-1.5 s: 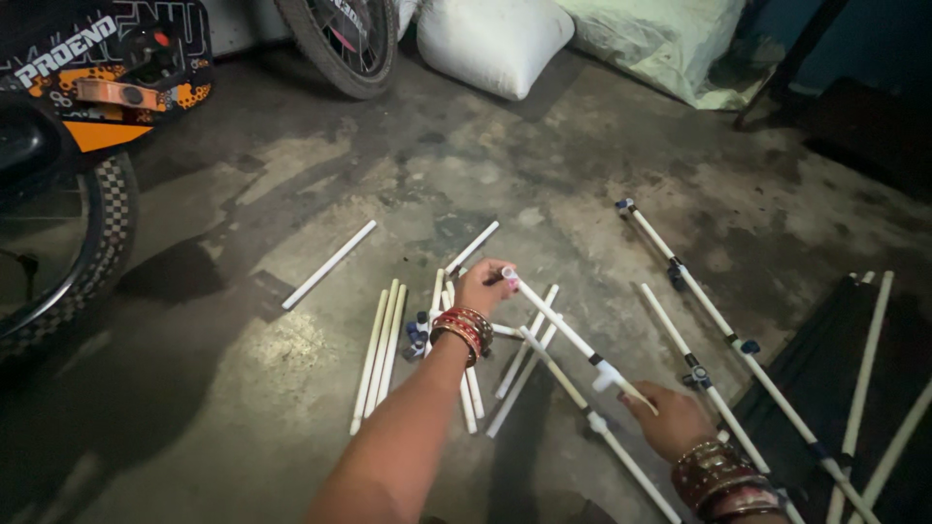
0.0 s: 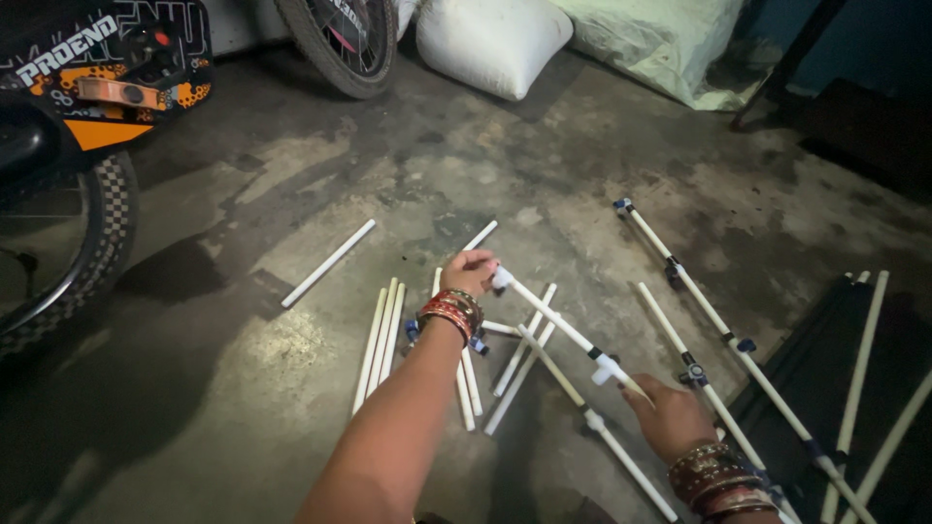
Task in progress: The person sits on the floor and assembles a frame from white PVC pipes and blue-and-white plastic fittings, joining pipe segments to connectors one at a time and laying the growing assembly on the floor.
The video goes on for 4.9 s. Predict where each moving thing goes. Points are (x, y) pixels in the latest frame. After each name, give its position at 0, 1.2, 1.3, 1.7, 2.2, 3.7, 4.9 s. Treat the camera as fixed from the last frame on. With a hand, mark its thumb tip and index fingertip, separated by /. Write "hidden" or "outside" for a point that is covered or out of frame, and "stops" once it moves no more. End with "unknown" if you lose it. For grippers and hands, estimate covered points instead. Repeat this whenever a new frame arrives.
blue-and-white plastic fitting: (499, 278) (476, 271) (482, 275) (493, 273) (480, 272) (474, 267) hidden
left hand: (495, 260)/(492, 254) (470, 259)/(468, 253) (473, 262)/(466, 257) (492, 269)/(490, 265) (485, 274)/(485, 267) (475, 262)/(470, 257) (466, 285)/(473, 272)

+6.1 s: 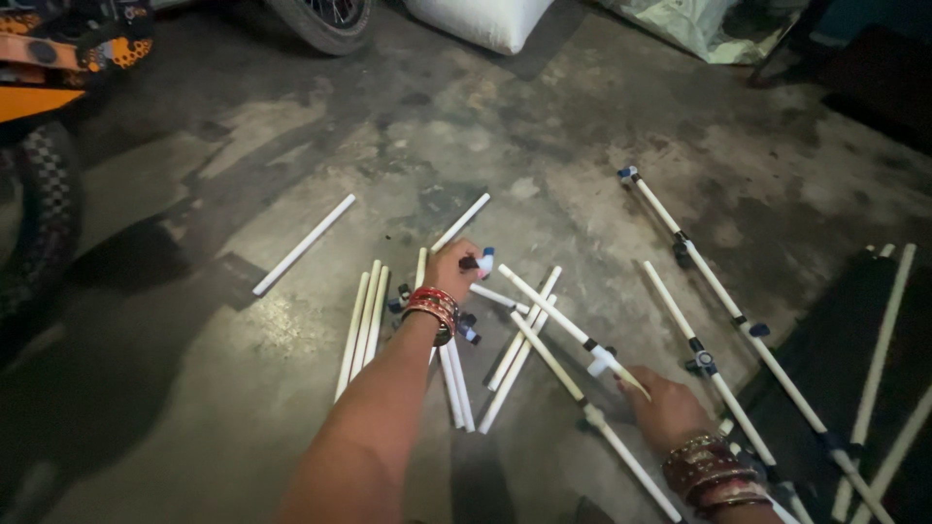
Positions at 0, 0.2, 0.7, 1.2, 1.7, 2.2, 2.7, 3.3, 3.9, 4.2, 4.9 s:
blue-and-white plastic fitting: (481, 262) (487, 261) (482, 263) (497, 260) (487, 270) (482, 280) (490, 270) (483, 276) (455, 264) hidden hidden
blue-and-white plastic fitting: (467, 329) (467, 329) (467, 329) (467, 329) (467, 329) (467, 329) (467, 329) (467, 329) (467, 329) (467, 329) (456, 303)
short white pipe: (494, 297) (505, 286) (502, 256) stops
left hand: (481, 273)/(476, 257) (483, 268)/(484, 251) (479, 249)/(486, 253) (491, 257)/(493, 238) (483, 246)/(480, 248) (488, 260)/(483, 266) (488, 260)/(489, 251) (477, 251)/(472, 257) (449, 256)/(449, 255) (432, 299)/(439, 298) (451, 310)/(452, 286)

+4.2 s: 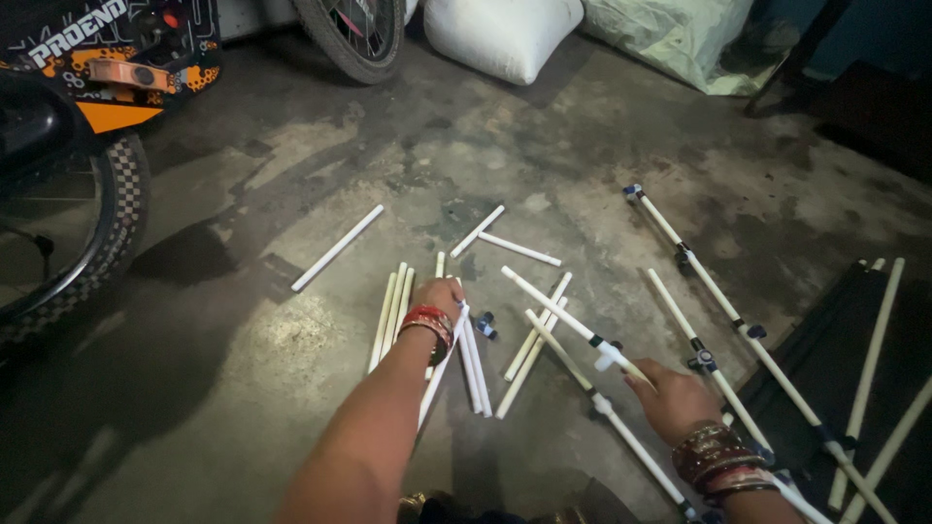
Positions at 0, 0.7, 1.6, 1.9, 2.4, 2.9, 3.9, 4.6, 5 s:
blue-and-white plastic fitting: (486, 325) (475, 302) (492, 277) (493, 280) (497, 271) (506, 264) (493, 274) stops
left hand: (452, 299)/(458, 297) (470, 308)/(471, 286) (482, 277)/(494, 255) (499, 271)/(499, 262) (497, 269)/(494, 261) (492, 261)/(501, 253) (481, 253)/(478, 256) (488, 260)/(483, 249) (484, 256)/(478, 255)

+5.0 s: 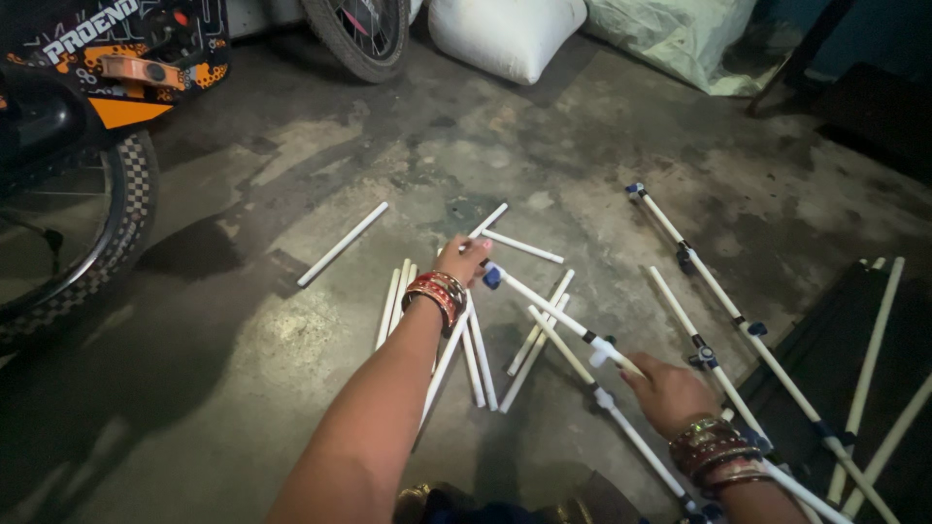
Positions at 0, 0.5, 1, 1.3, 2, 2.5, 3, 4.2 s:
blue-and-white plastic fitting: (491, 274) (497, 270) (508, 260) (498, 270) (476, 259) (466, 364) stops
left hand: (488, 253)/(482, 253) (498, 255)/(498, 250) (498, 252)/(495, 240) (495, 254)/(496, 252) (470, 243)/(471, 244) (432, 294)/(433, 295) (427, 308)/(441, 281) (489, 257)/(490, 250)

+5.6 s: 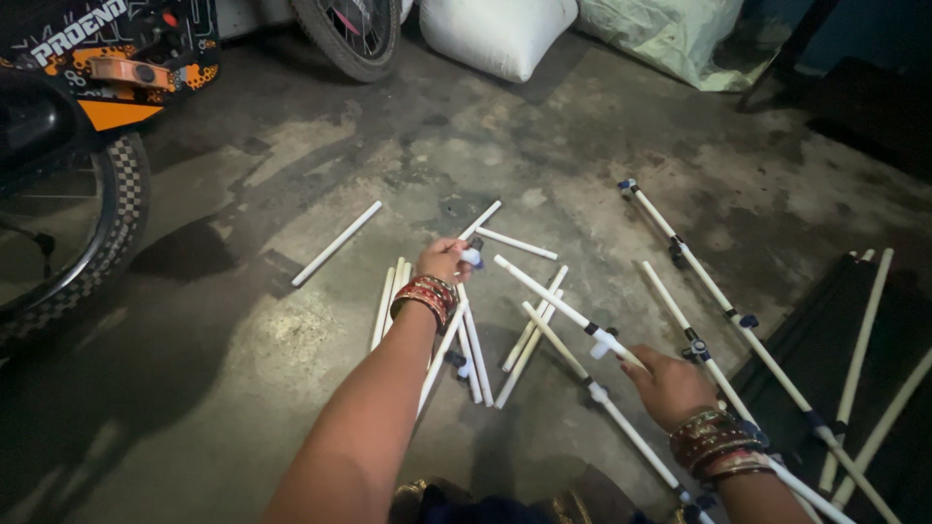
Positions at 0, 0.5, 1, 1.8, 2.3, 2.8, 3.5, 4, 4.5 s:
white pipe assembly with white tee fitting: (604, 341) (601, 340) (601, 342) (644, 369) (634, 368) stops
long white pipe assembly with blue fittings: (741, 323) (741, 323) (741, 323) (741, 323) (741, 323) (741, 331) (707, 322) (712, 342) (759, 381)
short white pipe segment: (654, 214) (654, 214) (654, 214) (654, 214) (654, 214) (653, 206) (535, 221) (511, 259) (559, 264)
blue-and-white end fitting: (628, 186) (628, 186) (628, 186) (628, 186) (628, 186) (629, 180) (489, 193) (448, 220) (493, 213)
blue-and-white plastic fitting: (470, 258) (478, 262) (483, 267) (484, 281) (495, 287) (482, 291) stops
left hand: (460, 245)/(465, 245) (470, 240)/(473, 251) (480, 244)/(475, 262) (482, 265)/(477, 279) (490, 275)/(489, 280) (478, 285)/(479, 284) (456, 251)/(453, 246) (454, 220)/(444, 214) (500, 212)/(493, 207)
right hand: (624, 365)/(628, 357) (622, 363)/(625, 353) (620, 366)/(623, 355) (657, 395)/(663, 385) (674, 368)/(683, 359) (743, 369)/(758, 354) (730, 346)/(723, 337) (748, 362)/(742, 347) (621, 312)/(626, 283)

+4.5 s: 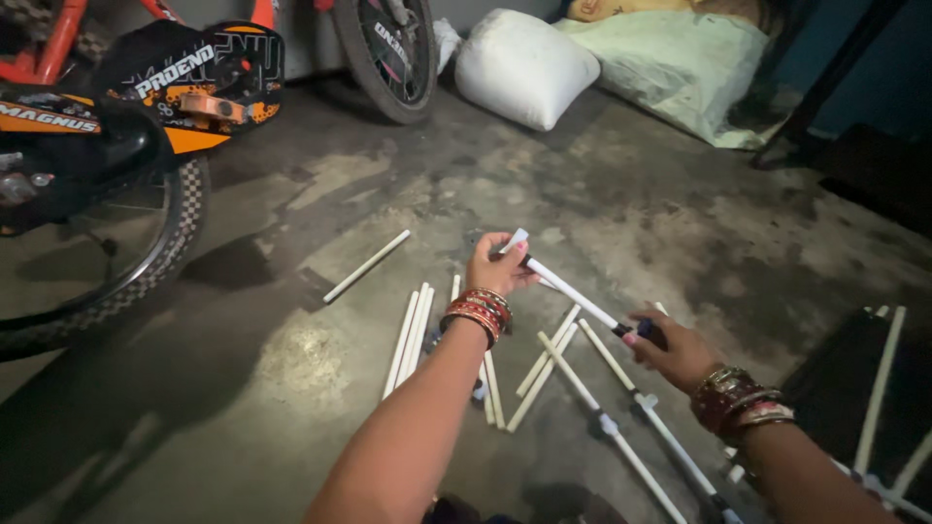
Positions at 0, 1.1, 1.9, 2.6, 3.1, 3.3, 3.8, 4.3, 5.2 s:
long white pipe assembly with blue fittings: (757, 415) (655, 322) (758, 412) stops
short white pipe segment: (574, 294) (565, 306) (586, 322) (601, 343) (603, 345) (608, 347) (592, 350) (608, 338) (649, 375)
blue-and-white end fitting: (515, 245) (505, 268) (554, 298) (564, 324) (567, 331) (571, 318) (556, 339) (575, 316) (513, 324)
left hand: (522, 244)/(516, 239) (511, 260)/(497, 269) (561, 284)/(540, 305) (571, 302)/(566, 298) (570, 299)/(559, 327) (589, 319)/(586, 313) (565, 328)/(555, 322) (574, 293)/(555, 320) (521, 329)/(523, 325)
right hand: (630, 343)/(636, 317) (657, 336)/(658, 307) (591, 337)/(603, 334) (611, 358)/(618, 353) (622, 357)/(629, 352) (619, 359)/(625, 353) (609, 357)/(616, 352) (623, 349)/(629, 345) (629, 406)/(637, 390)

